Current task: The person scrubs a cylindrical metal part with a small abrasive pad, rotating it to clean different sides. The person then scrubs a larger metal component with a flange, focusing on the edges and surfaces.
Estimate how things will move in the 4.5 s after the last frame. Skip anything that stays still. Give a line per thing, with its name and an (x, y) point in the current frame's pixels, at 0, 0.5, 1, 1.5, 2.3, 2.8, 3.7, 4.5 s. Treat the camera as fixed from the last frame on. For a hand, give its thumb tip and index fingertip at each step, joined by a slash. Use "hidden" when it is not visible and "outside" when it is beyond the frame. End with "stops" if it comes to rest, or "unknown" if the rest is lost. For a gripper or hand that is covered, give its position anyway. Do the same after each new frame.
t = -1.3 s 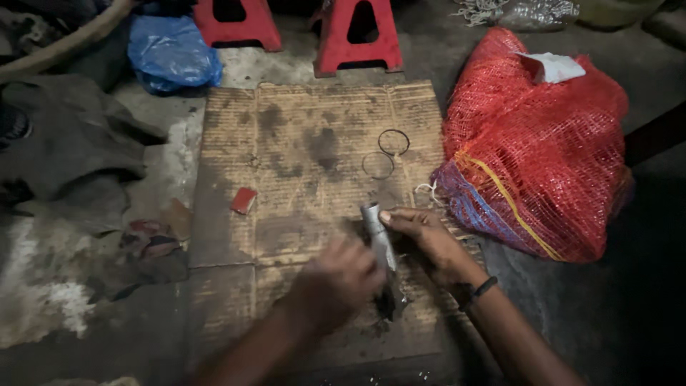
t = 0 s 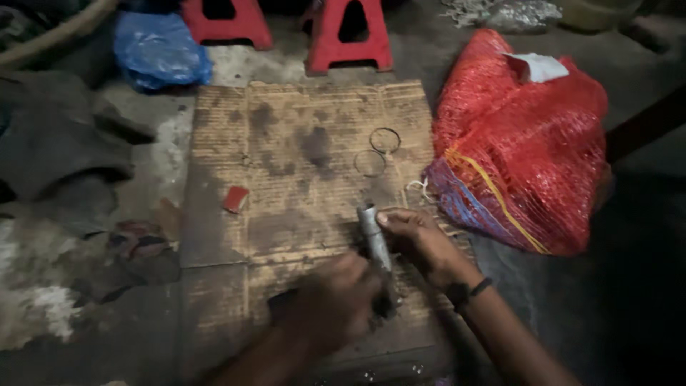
metal pipe with flange: (379, 257) (382, 261) (380, 262) (395, 263) (402, 262) (405, 264) (399, 265) (399, 265)
dark abrasive strip: (311, 289) (321, 280) (317, 272) (333, 269) (333, 272) (336, 269) (346, 259) (337, 265)
left hand: (364, 310)/(369, 292) (364, 285)/(367, 274) (353, 261)/(352, 250) (364, 262)/(363, 251) (380, 283)/(382, 278) (384, 274)/(396, 258) (375, 246)/(381, 240) (360, 257)/(373, 241)
right hand: (383, 220)/(370, 224) (385, 221)/(374, 225) (386, 223)/(373, 228) (407, 222)/(392, 222) (421, 224)/(399, 220) (422, 226)/(404, 223) (420, 225)/(402, 218) (421, 224)/(397, 222)

